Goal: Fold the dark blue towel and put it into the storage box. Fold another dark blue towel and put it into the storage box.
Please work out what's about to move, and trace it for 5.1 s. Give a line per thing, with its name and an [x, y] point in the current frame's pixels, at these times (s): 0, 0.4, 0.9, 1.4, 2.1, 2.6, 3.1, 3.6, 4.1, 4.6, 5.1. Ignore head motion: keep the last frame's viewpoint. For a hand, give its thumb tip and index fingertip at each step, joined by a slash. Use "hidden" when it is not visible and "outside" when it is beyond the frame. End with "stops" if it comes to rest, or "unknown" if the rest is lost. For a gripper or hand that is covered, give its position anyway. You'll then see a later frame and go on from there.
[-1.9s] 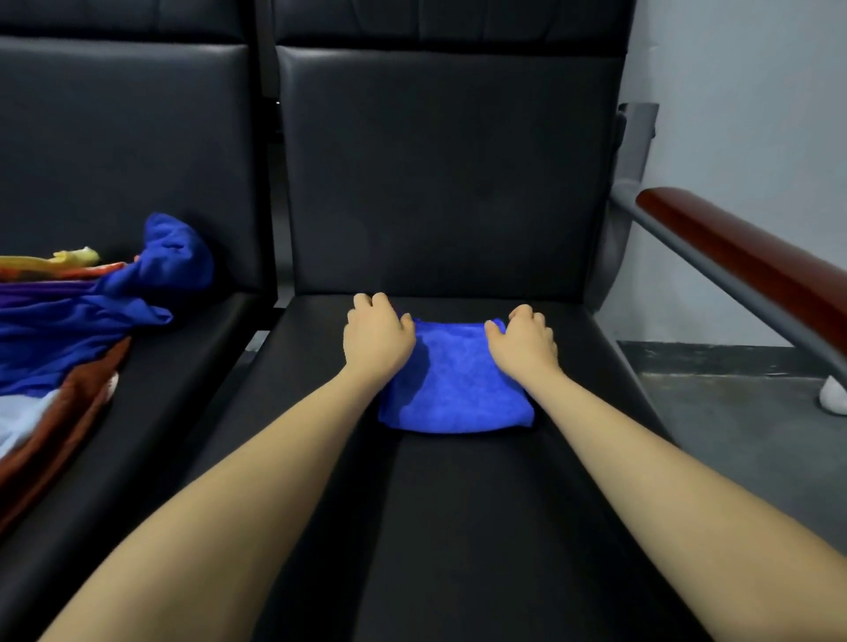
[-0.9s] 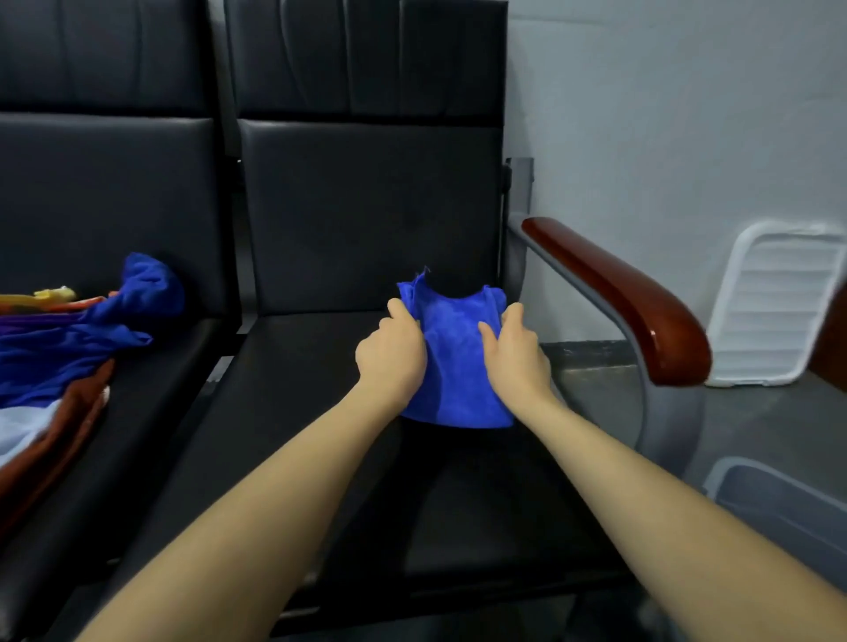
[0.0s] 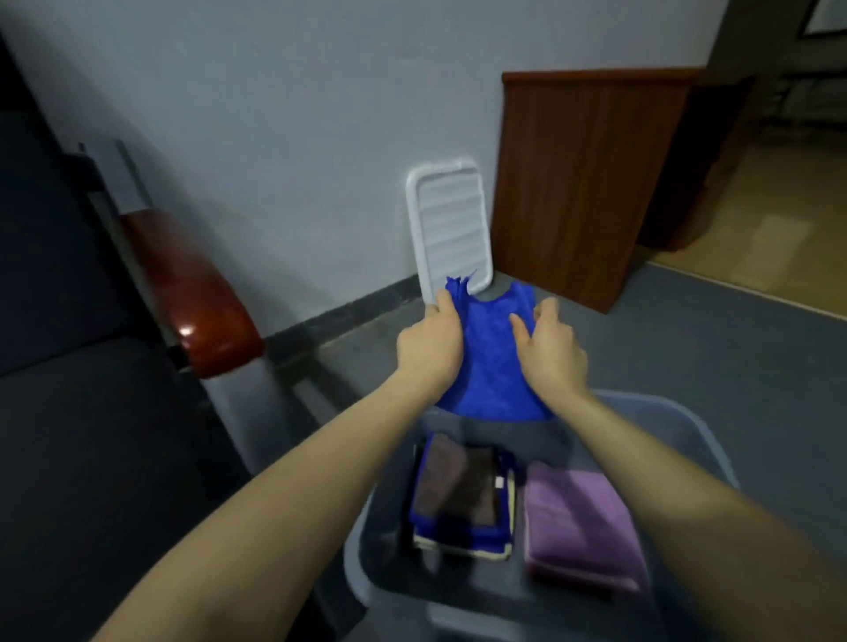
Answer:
dark blue towel: [490, 355] [562, 460] [584, 507] [580, 515] [581, 527] [581, 527] hidden hidden hidden hidden hidden
left hand: [451, 313]/[442, 299] [525, 440]/[532, 428] [544, 492]/[550, 484] [548, 513]/[552, 484] [516, 455]/[510, 449] [391, 323]/[388, 323] outside outside unknown
right hand: [518, 309]/[535, 315] [585, 436]/[595, 435] [612, 491]/[615, 484] [617, 512]/[607, 494] [567, 458]/[565, 457] [443, 315]/[441, 318] [39, 274]/[48, 282] outside outside outside unknown

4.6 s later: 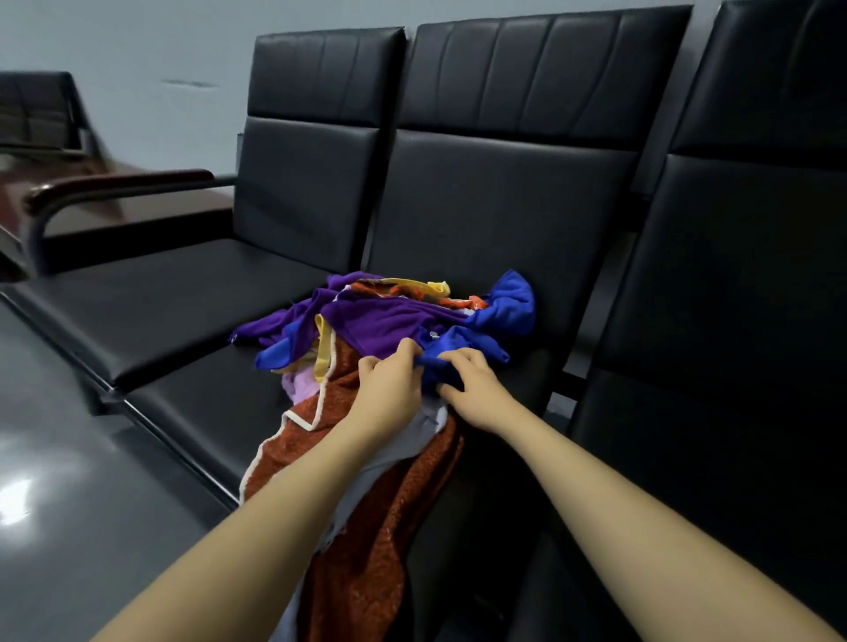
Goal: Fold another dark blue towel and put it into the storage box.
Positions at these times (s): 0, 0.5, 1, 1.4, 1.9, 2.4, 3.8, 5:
dark blue towel with white tag: [443, 355] [477, 371] [664, 467] [814, 512] [794, 520] [811, 524] outside outside
left hand: [417, 356]/[423, 353] [492, 322]/[477, 316] [771, 372]/[774, 380] outside outside outside outside [811, 296]/[813, 286]
right hand: [440, 387]/[436, 360] [507, 332]/[500, 338] [843, 407]/[838, 426] outside outside outside outside outside

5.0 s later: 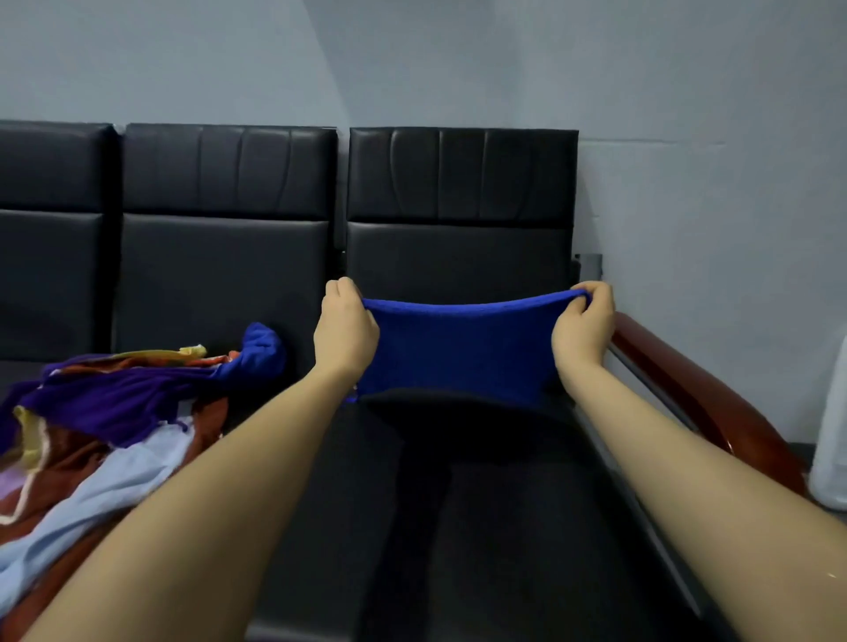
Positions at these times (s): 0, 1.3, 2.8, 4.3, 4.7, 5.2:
dark blue towel with white tag: [463, 353] [442, 470] [479, 500] [487, 498] [503, 460] [793, 435]
left hand: [353, 307]/[358, 301] [371, 414]/[359, 423] [459, 425]/[451, 428] [436, 472]/[421, 467] [459, 415]/[444, 409] [681, 364]/[670, 349]
right hand: [584, 301]/[571, 293] [528, 421]/[539, 417] [485, 442]/[473, 436] [507, 473]/[542, 469] [530, 423]/[551, 407] [822, 391]/outside

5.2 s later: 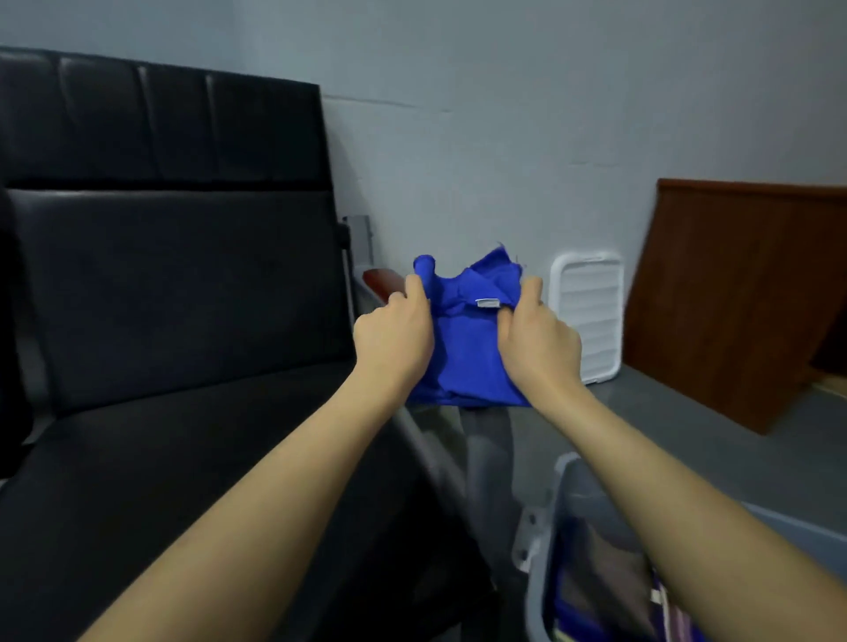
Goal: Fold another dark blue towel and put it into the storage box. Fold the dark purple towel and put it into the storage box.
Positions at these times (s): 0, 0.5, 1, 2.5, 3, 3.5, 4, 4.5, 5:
dark blue towel with white tag: [466, 338] [695, 422] [657, 574] [651, 584] [673, 591] hidden hidden hidden hidden
left hand: [415, 300]/[407, 289] [636, 386]/[625, 375] [601, 529]/[594, 517] [621, 540]/[609, 525] [613, 352]/[604, 350] [274, 305]/[274, 312] outside outside outside
right hand: [509, 301]/[526, 291] [700, 397]/[713, 396] [676, 556]/[688, 564] [652, 552]/[656, 538] [632, 387]/[627, 385] [350, 305]/[344, 315] outside outside outside

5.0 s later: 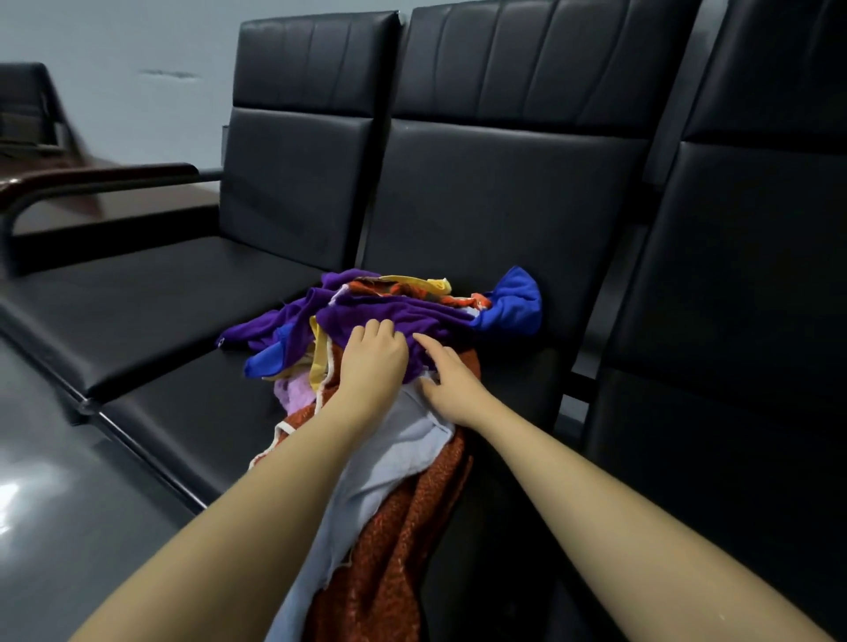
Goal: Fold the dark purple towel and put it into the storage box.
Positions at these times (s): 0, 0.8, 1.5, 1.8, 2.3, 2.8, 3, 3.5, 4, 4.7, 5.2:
dark purple towel: [390, 322] [445, 344] [767, 526] outside outside outside outside outside outside outside outside
left hand: [394, 345]/[396, 334] [417, 339]/[417, 337] outside outside outside outside outside unknown
right hand: [417, 375]/[413, 330] [478, 344]/[458, 332] outside outside outside outside unknown

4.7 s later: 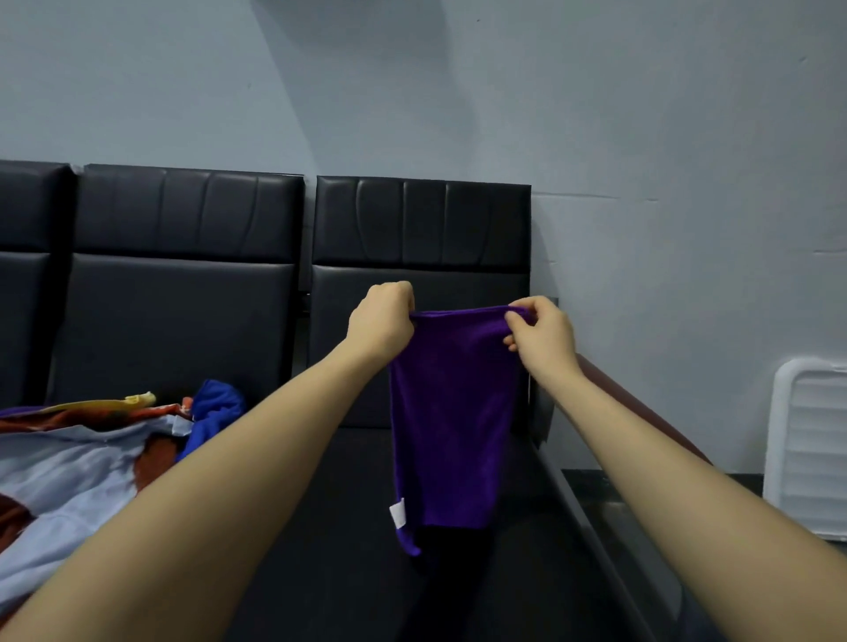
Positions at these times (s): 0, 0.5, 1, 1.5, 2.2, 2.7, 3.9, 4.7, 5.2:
dark purple towel: [454, 417] [467, 419] [453, 390] [454, 426] [453, 500] [452, 490] [559, 408] outside outside
left hand: [398, 314]/[406, 310] [409, 337]/[407, 340] [401, 304]/[413, 300] [408, 394]/[410, 397] [406, 464]/[404, 474] [417, 453]/[388, 442] [519, 370]/[491, 363] outside outside
right hand: [512, 312]/[508, 309] [518, 312]/[508, 310] [521, 302]/[505, 295] [512, 386]/[496, 382] [496, 462]/[488, 462] [481, 454]/[498, 447] [584, 378]/[606, 373] outside outside

